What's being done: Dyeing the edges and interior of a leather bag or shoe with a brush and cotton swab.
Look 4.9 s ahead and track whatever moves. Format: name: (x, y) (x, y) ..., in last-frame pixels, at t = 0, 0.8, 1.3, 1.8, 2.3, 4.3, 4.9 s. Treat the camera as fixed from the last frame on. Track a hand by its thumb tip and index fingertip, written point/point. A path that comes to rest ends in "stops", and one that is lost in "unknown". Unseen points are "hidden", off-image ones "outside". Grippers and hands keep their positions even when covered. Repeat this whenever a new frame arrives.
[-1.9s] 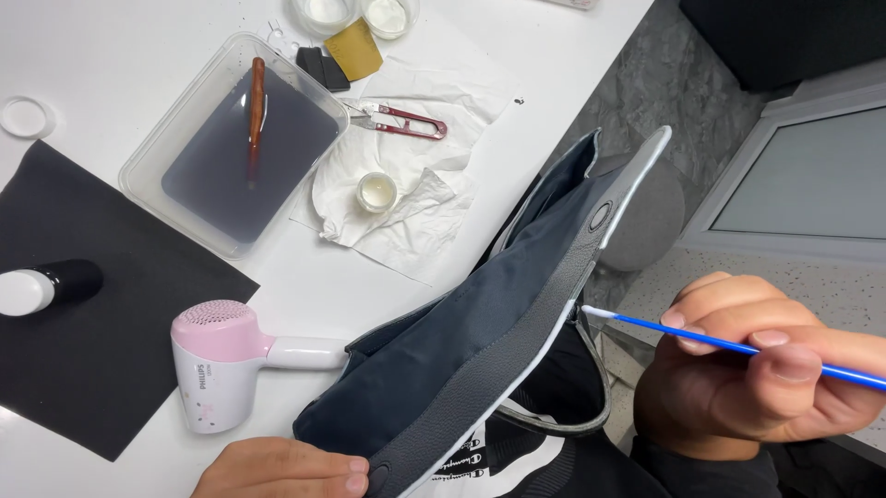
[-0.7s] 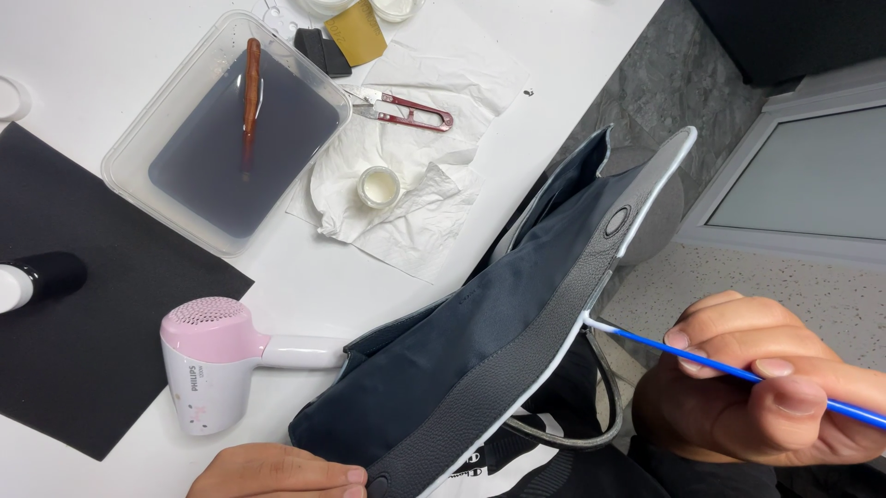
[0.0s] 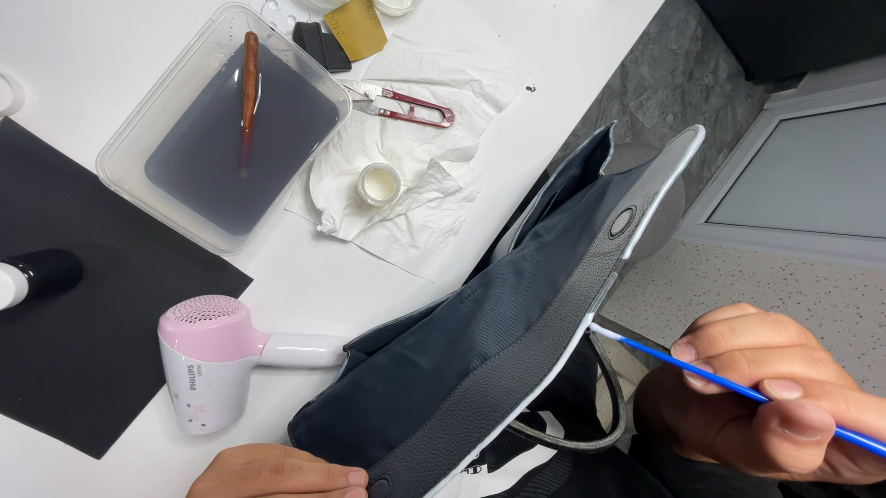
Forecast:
blue-handled paintbrush: (803, 415) (797, 424) (802, 416) (795, 421) (792, 437) outside (334, 222)
dark gray leather bag: (473, 346) (473, 347) (474, 348) (475, 348) (476, 348) (436, 401) (384, 428)
left hand: (345, 494)/(355, 479) (342, 496)/(354, 480) (342, 496)/(354, 481) outside/(355, 483) (341, 496)/(355, 481) outside outside
right hand: (821, 419)/(791, 381) (794, 426)/(772, 393) (808, 415)/(785, 384) (788, 412)/(768, 383) (814, 441)/(771, 399) outside (329, 245)/(322, 237)

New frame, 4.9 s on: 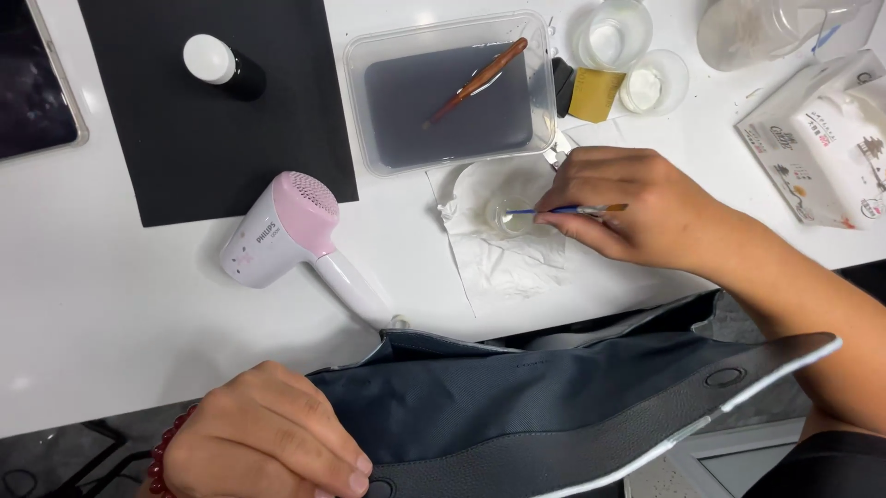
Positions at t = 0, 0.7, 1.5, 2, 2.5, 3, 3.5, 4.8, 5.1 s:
blue-handled paintbrush: (570, 210) (637, 135) outside outside outside outside outside outside outside
dark gray leather bag: (540, 405) (549, 407) (586, 405) (591, 415) stops
left hand: outside/(317, 491) outside/(331, 497) (419, 490)/(417, 472) (396, 494)/(414, 479) (395, 490)/(410, 478) stops
right hand: (549, 223)/(549, 214) (618, 150)/(616, 156) outside outside outside outside outside outside outside

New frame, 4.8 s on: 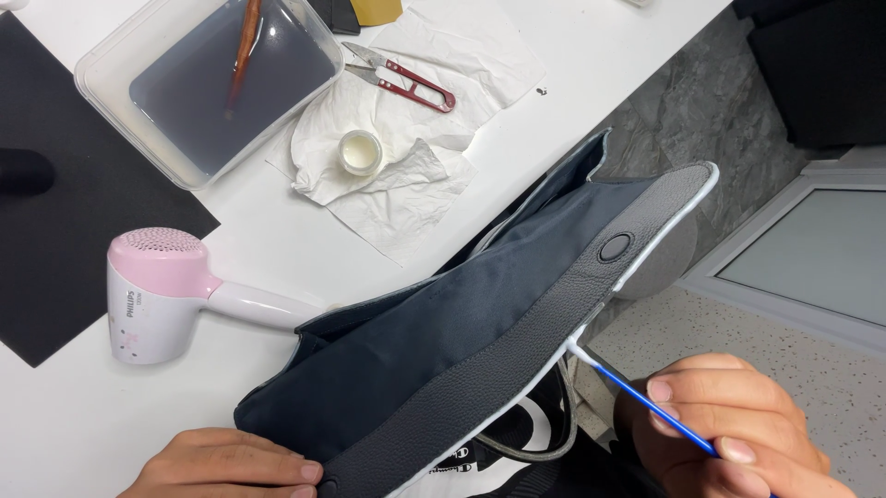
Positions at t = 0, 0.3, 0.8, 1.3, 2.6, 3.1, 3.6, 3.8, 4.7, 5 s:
blue-handled paintbrush: (731, 462) (733, 457) (733, 451) (727, 450) (719, 464) (726, 458) (752, 449) (741, 457) (716, 466) (694, 473)
right hand: (752, 479)/(739, 439) (752, 479)/(735, 434) (751, 465)/(735, 423) (735, 467)/(729, 428) (711, 454)/(715, 430) (748, 475)/(732, 435) (784, 485)/(746, 426) (757, 472)/(743, 427) (729, 488)/(724, 441) (685, 465)/(698, 438)

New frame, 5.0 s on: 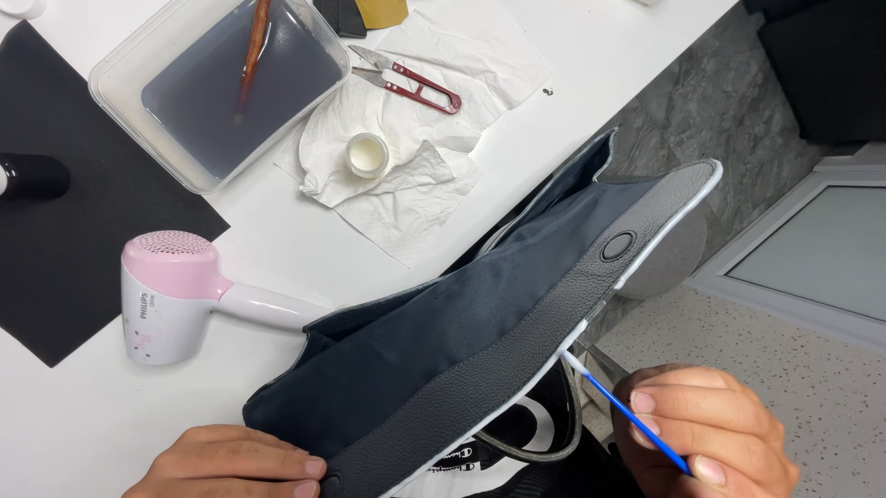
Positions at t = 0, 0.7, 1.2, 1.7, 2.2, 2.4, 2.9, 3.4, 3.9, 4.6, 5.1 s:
blue-handled paintbrush: (695, 476) (700, 464) (694, 449) (706, 453) (677, 464) (680, 459) (692, 448) (685, 449) (695, 460) (674, 463) (682, 462)
right hand: (686, 468)/(699, 440) (688, 473)/(702, 428) (712, 482)/(699, 422) (729, 492)/(716, 428) (656, 447)/(672, 422) (665, 453)/(677, 423) (708, 480)/(702, 429) (691, 471)/(690, 424) (698, 469)/(704, 431) (661, 440)/(675, 426) (674, 451)/(681, 429)

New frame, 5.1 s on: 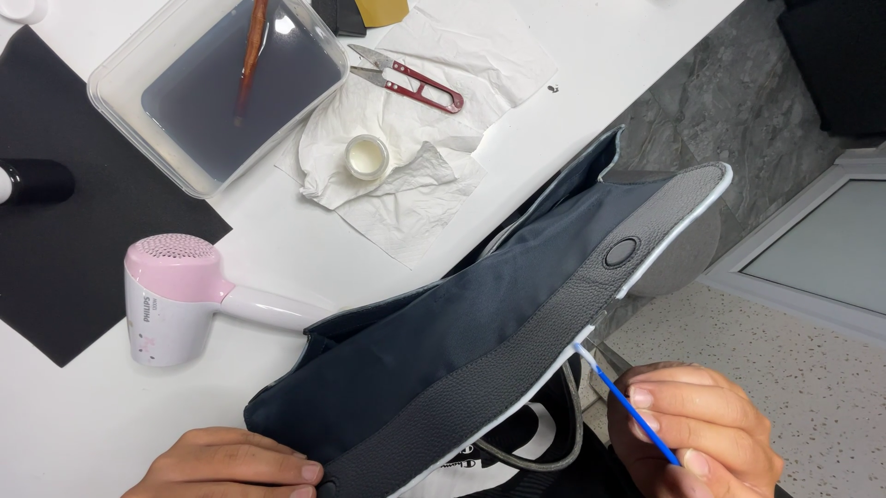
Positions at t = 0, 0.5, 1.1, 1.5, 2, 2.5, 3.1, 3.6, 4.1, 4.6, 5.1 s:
blue-handled paintbrush: (684, 470) (675, 474) (682, 465) (688, 458) (711, 456) (691, 469) (721, 460) (700, 468) (716, 460) (692, 469) (697, 479)
right hand: (675, 459)/(684, 437) (682, 448)/(654, 420) (689, 477)/(685, 434) (701, 489)/(693, 434) (732, 479)/(719, 433) (654, 444)/(678, 427) (735, 483)/(724, 430) (667, 455)/(695, 436) (733, 484)/(714, 428) (649, 440)/(680, 426) (717, 462)/(682, 429)

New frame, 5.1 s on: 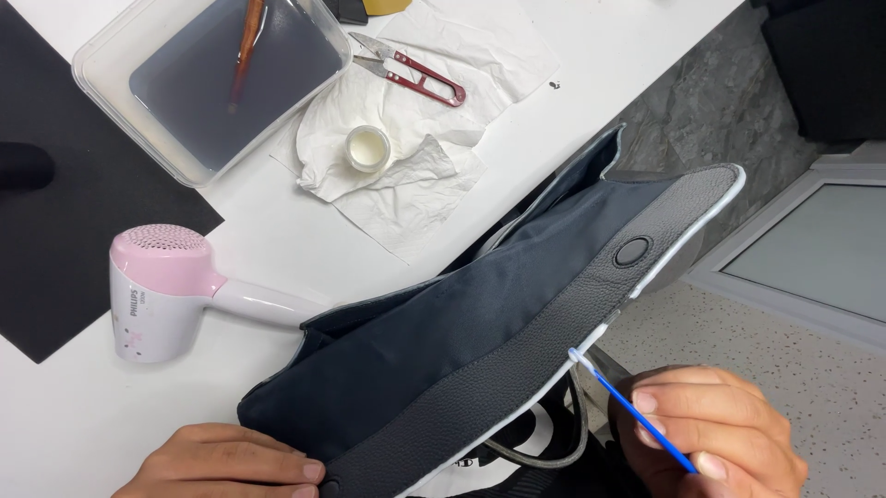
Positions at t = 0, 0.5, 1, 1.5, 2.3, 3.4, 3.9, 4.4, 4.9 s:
blue-handled paintbrush: (699, 476) (705, 483) (715, 478) (691, 484) (701, 469) (706, 461) (718, 461) (721, 447) (714, 454)
right hand: (719, 458)/(684, 427) (716, 456)/(678, 426) (718, 471)/(704, 438) (702, 474)/(692, 444) (702, 445)/(680, 412) (701, 453)/(704, 423) (704, 462)/(719, 434) (739, 473)/(724, 421) (730, 484)/(715, 429)

